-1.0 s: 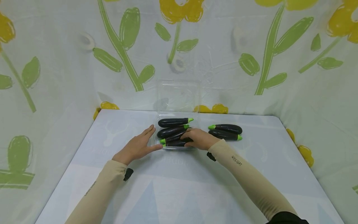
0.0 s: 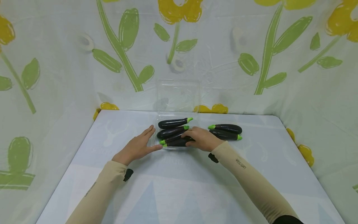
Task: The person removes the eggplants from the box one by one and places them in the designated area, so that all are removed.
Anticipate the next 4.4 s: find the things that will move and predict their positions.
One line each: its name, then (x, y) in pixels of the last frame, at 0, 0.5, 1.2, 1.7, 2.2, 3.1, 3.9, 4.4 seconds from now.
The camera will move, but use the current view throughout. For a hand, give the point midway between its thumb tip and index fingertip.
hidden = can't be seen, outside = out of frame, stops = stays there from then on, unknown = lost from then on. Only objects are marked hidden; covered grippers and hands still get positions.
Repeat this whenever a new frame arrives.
dark purple eggplant: (178, 139) (182, 138) (189, 136) (197, 136) (204, 136) (216, 137) (226, 139) (226, 142)
right hand: (183, 142) (186, 138) (193, 136) (201, 137) (208, 138) (219, 139) (230, 141) (230, 143)

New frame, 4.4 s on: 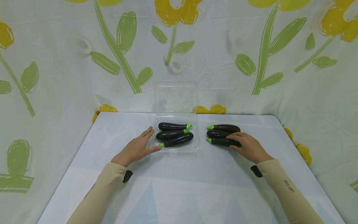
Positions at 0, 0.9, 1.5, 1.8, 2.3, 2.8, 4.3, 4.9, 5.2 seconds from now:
right hand: (228, 143) (229, 144) (226, 139) (219, 135) (202, 130) (184, 127) (161, 135) (161, 137) (161, 137)

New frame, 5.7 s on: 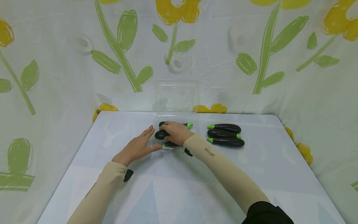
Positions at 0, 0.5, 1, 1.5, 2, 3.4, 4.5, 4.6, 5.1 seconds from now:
dark purple eggplant: (170, 133) (170, 131) (177, 127) (188, 126) (201, 129) (224, 143) (225, 149) stops
right hand: (160, 134) (160, 132) (167, 129) (178, 127) (192, 130) (215, 143) (215, 148) stops

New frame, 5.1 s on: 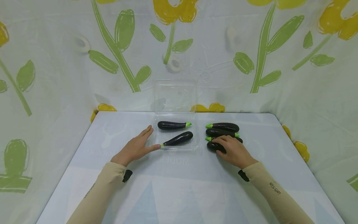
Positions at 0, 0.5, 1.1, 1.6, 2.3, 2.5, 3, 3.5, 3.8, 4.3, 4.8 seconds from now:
right hand: (214, 147) (214, 144) (211, 138) (199, 132) (182, 134) (179, 136) (177, 138) (177, 139) (177, 140) (177, 139) (177, 136)

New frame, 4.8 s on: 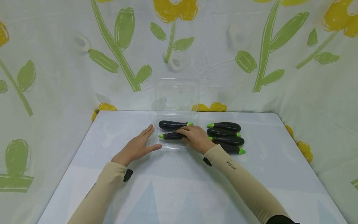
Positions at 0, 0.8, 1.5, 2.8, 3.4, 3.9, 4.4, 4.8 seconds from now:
dark purple eggplant: (176, 136) (179, 130) (195, 130) (238, 124) (249, 124) (254, 128) (258, 133) (258, 136)
right hand: (178, 136) (184, 132) (201, 132) (245, 128) (255, 128) (260, 131) (265, 136) (264, 138)

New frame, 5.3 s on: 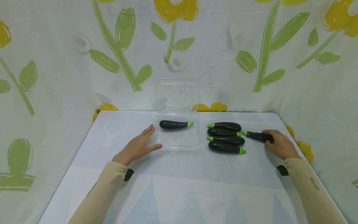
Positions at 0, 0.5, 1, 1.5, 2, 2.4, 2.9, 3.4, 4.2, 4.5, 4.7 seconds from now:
right hand: (265, 138) (261, 132) (239, 120) (208, 117) (182, 118) (168, 120) (166, 126) (166, 131) (167, 130) (168, 128) (168, 127)

